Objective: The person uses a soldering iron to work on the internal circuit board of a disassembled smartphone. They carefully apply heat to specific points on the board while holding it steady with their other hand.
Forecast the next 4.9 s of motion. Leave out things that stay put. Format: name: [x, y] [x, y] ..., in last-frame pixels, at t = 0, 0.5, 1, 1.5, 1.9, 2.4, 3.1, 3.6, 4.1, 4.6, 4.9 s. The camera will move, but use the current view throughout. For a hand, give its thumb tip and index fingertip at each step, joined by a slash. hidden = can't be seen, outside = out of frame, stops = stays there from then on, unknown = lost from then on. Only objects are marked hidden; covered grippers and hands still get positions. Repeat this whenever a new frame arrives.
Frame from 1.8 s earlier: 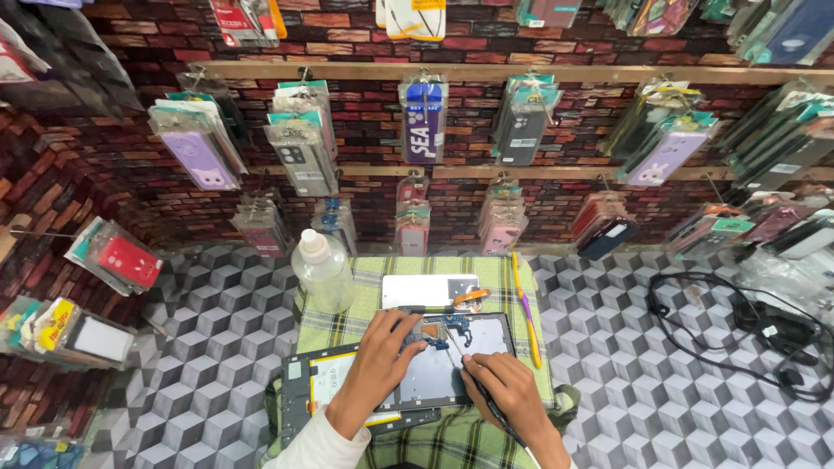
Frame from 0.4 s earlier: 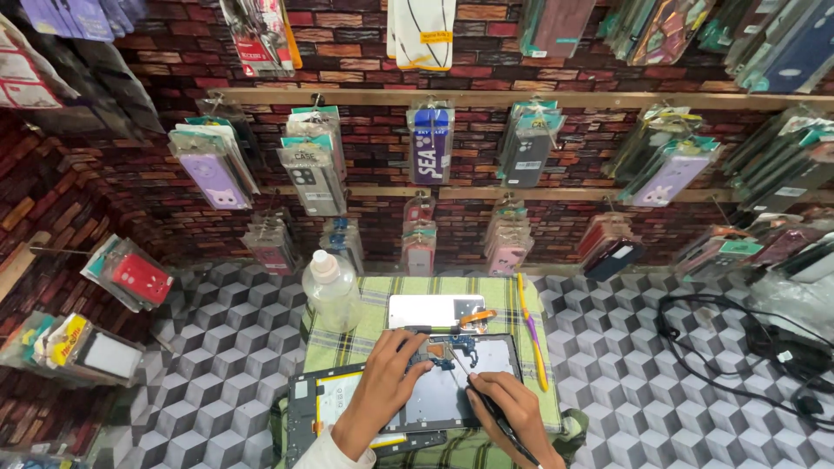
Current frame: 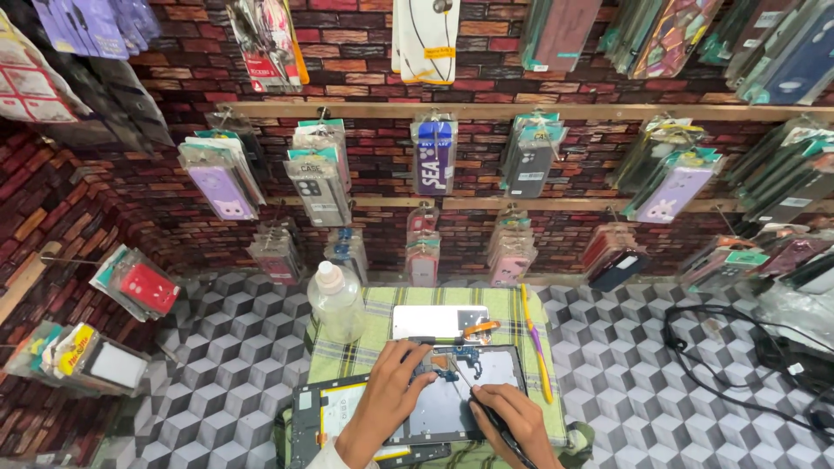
black-handled soldering iron: [490, 412] [487, 412] [488, 411] [486, 412] [487, 413] [488, 419] [503, 416] [514, 409] stops
right hand: [476, 407]/[477, 391] [475, 407]/[475, 392] [474, 405]/[475, 394] [473, 404]/[475, 396] [475, 410]/[477, 394] [474, 414]/[474, 394] [483, 411]/[488, 396] [495, 401]/[497, 389] stops

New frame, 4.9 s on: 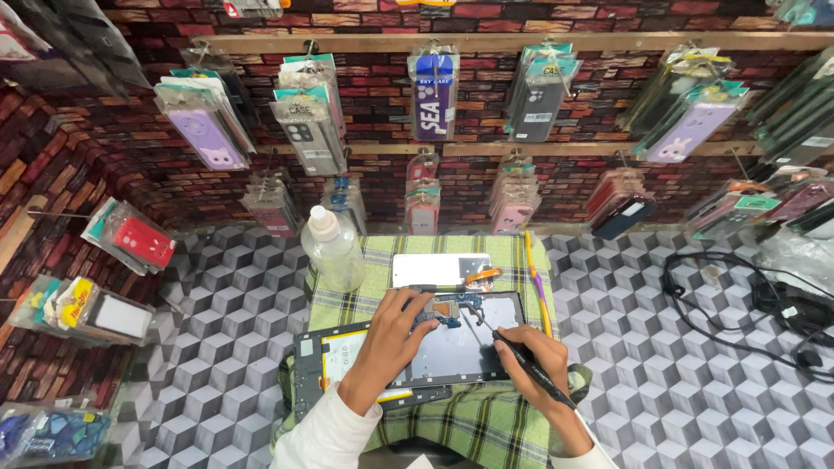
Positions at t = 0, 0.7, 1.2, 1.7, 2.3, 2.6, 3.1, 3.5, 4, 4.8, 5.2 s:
right hand: [501, 343]/[503, 330] [503, 341]/[506, 330] [507, 342]/[510, 332] [510, 341]/[513, 332] [509, 341]/[512, 332] [508, 341]/[512, 334] [511, 341]/[514, 333] [510, 342]/[514, 334] [510, 342]/[514, 334] [515, 344]/[519, 336] [517, 345]/[521, 339]

